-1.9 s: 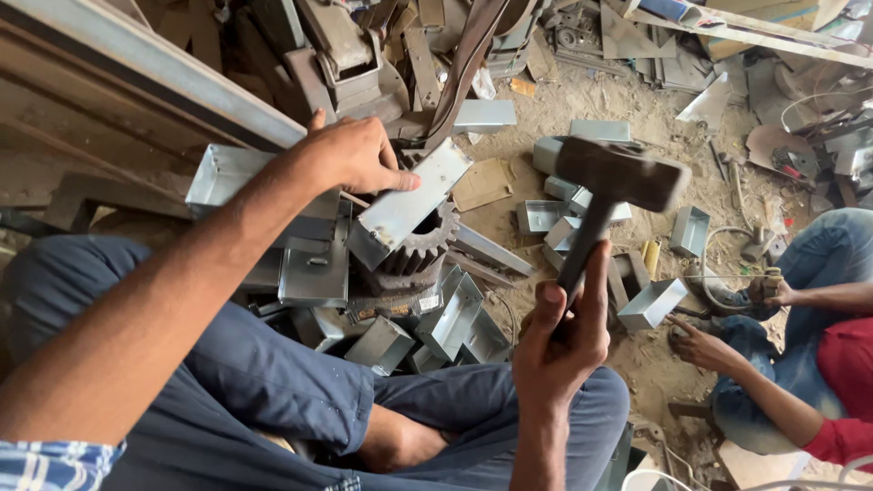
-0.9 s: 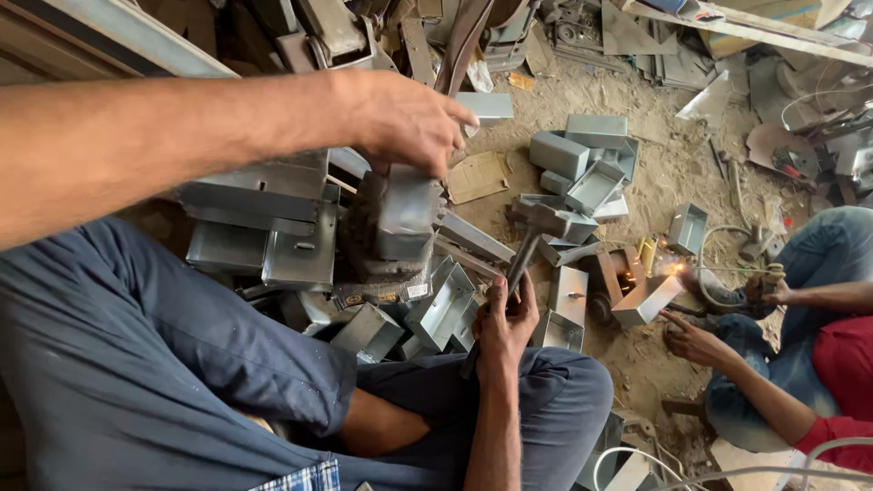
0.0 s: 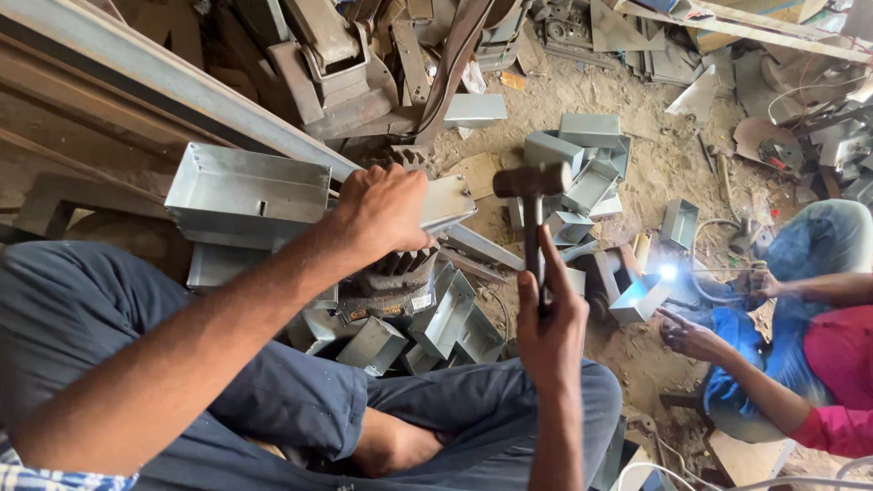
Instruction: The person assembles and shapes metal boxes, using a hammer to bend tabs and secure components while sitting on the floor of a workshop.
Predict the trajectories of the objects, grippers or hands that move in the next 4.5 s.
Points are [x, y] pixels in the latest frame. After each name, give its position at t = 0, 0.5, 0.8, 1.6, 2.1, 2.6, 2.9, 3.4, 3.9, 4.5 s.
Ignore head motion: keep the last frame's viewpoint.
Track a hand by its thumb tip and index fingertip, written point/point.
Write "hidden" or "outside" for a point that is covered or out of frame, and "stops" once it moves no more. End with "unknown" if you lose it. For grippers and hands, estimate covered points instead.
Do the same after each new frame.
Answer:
hammer: [532, 211] [515, 176] [550, 159] [577, 212] [560, 186] [638, 177] [509, 232] [514, 300] [558, 288] [559, 161]
welded sheet-metal box: [434, 205] [435, 204] [435, 201] [473, 196] [431, 207] [434, 203] [427, 199] [403, 235] [450, 162] [427, 158]
left hand: [417, 243]/[402, 200] [417, 236]/[400, 202] [414, 234]/[399, 209] [449, 207]/[469, 162] [404, 223]/[415, 187] [404, 222]/[418, 182] [400, 220]/[416, 177] [386, 255]/[413, 196] [457, 236]/[420, 122] [445, 220]/[399, 133]
right hand: [523, 272]/[547, 230] [533, 247]/[540, 195] [549, 243]/[566, 190] [565, 274]/[592, 230] [537, 282]/[566, 225] [579, 269]/[626, 219] [505, 288]/[526, 244] [500, 350]/[527, 311] [526, 347]/[569, 309] [521, 278]/[555, 210]

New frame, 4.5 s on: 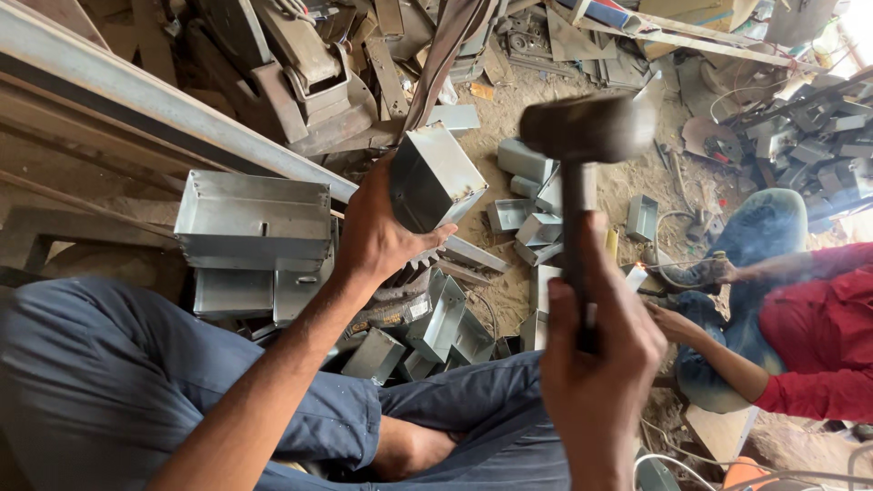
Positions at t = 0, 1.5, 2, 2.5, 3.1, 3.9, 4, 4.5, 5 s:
hammer: [581, 180] [517, 201] [519, 206] [530, 202] [475, 178] [460, 127] [456, 138] [474, 161] [494, 134]
right hand: [552, 285]/[580, 223] [528, 281]/[546, 223] [527, 285]/[543, 227] [533, 282]/[544, 229] [514, 261]/[511, 194] [480, 217]/[476, 147] [487, 218]/[483, 150] [509, 242]/[503, 172] [517, 224]/[511, 155]

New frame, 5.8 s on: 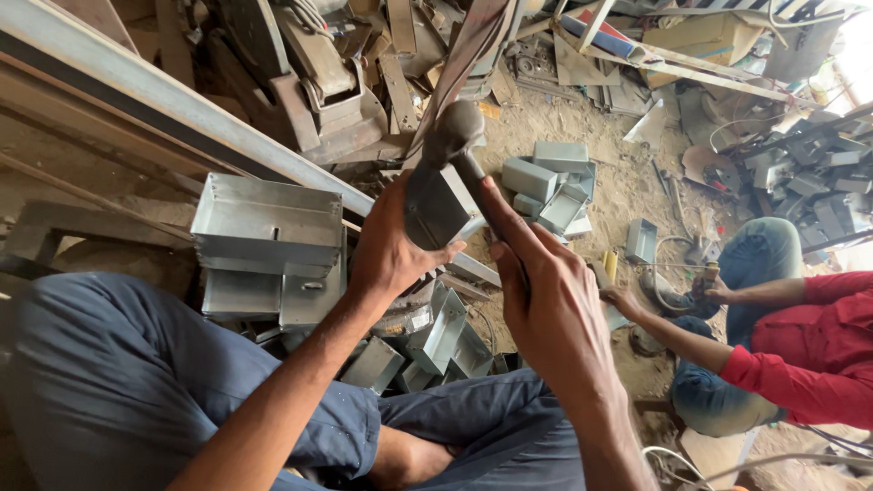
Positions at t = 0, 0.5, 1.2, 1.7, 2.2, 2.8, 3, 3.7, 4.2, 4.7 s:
hammer: [467, 166] [451, 229] [643, 136] [590, 73] [533, 96] [489, 127] [481, 113] [522, 170] [508, 228] [537, 227]
welded sheet-metal box: [442, 206] [469, 190] [460, 195] [460, 192] [460, 193] [463, 192] [461, 194] [454, 195] stops
right hand: [502, 245]/[491, 175] [525, 262]/[518, 202] [639, 231]/[661, 164] [588, 174]/[594, 110] [556, 186]/[546, 115] [528, 186]/[522, 131] [520, 194]/[508, 142] [558, 259]/[551, 194] [555, 291]/[549, 235] [578, 293]/[576, 238]

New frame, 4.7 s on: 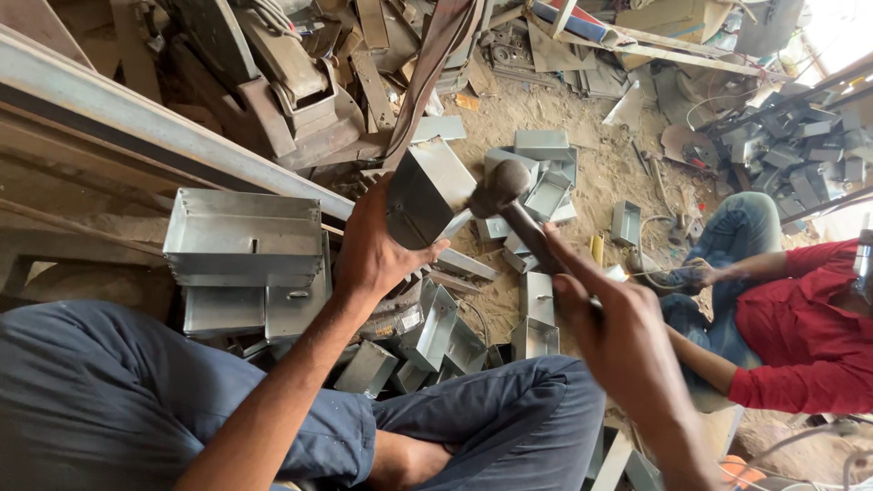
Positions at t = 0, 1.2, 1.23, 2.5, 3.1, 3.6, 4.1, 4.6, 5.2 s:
hammer: [518, 218] [526, 184] [531, 179] [485, 178] [531, 243] [506, 299] [500, 279] [464, 272] [445, 270]
welded sheet-metal box: [430, 192] [431, 196] [432, 196] [431, 185] [400, 223] [394, 215] [404, 177] [439, 205] [449, 157]
left hand: [451, 246]/[407, 172] [449, 250]/[413, 183] [450, 250]/[414, 183] [451, 235]/[405, 163] [370, 243]/[410, 184] [360, 175]/[336, 139] [391, 104]/[389, 79] [448, 133]/[436, 142] [475, 176]/[458, 200]
right hand: [564, 282]/[558, 226] [571, 246]/[564, 189] [570, 246]/[562, 188] [539, 242]/[525, 174] [534, 272]/[539, 244] [507, 318]/[510, 296] [496, 310]/[505, 281] [469, 318]/[480, 273] [444, 298]/[447, 253]

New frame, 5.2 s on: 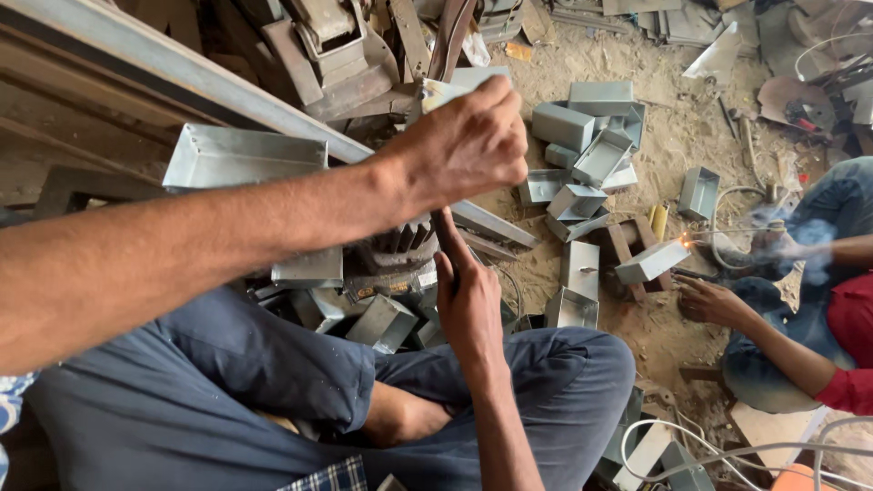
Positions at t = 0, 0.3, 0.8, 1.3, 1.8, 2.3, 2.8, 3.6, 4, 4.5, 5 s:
hammer: [441, 222] [438, 219] [436, 198] [422, 203] [424, 211] [425, 207] [467, 238] [484, 257] [498, 263] [499, 264] [506, 263]
welded sheet-metal box: [445, 98] [427, 95] [444, 170] [424, 147] [425, 156] [435, 150] [423, 172] [382, 151] [399, 164] [408, 174] [411, 177]
left hand: [475, 121]/[452, 145] [461, 118]/[457, 121] [449, 110]/[450, 92] [466, 92]/[447, 66] [474, 102]/[448, 51] [478, 100]/[449, 48] [442, 66]/[454, 46] [319, 149]/[294, 91] [340, 172]/[314, 107] [364, 195]/[320, 116] [412, 163]/[418, 135]
right hand: [439, 252]/[443, 205] [441, 245]/[447, 202] [444, 236]/[444, 188] [434, 259]/[438, 207] [433, 268]/[435, 216] [437, 269]/[441, 217] [467, 286]/[481, 247] [478, 299]/[497, 265] [489, 303]/[509, 270] [489, 302]/[508, 270] [496, 299]/[514, 268]

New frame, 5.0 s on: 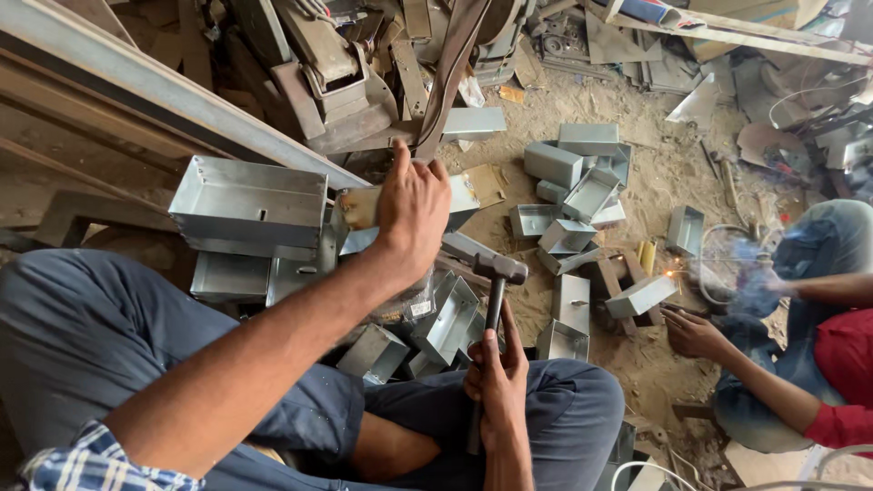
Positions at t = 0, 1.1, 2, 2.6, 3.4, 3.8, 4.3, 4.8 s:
hammer: [496, 296] [504, 192] [506, 210] [527, 163] [447, 102] [470, 162] [534, 185] [521, 193]
welded sheet-metal box: [406, 213] [397, 228] [398, 223] [426, 179] [431, 182] [438, 176] [400, 207] [401, 207]
left hand: [408, 199]/[414, 173] [407, 212]/[403, 202] [398, 216]/[401, 194] [398, 192]/[383, 153] [399, 203]/[390, 176] [417, 169]/[410, 155] [415, 183]/[414, 177] [416, 181]/[417, 174]
right hand: [487, 331]/[503, 301] [499, 248]/[522, 207] [501, 263]/[525, 223] [508, 242]/[553, 187] [453, 212]/[453, 141] [466, 240]/[492, 182] [521, 251]/[552, 205] [513, 259]/[533, 210]

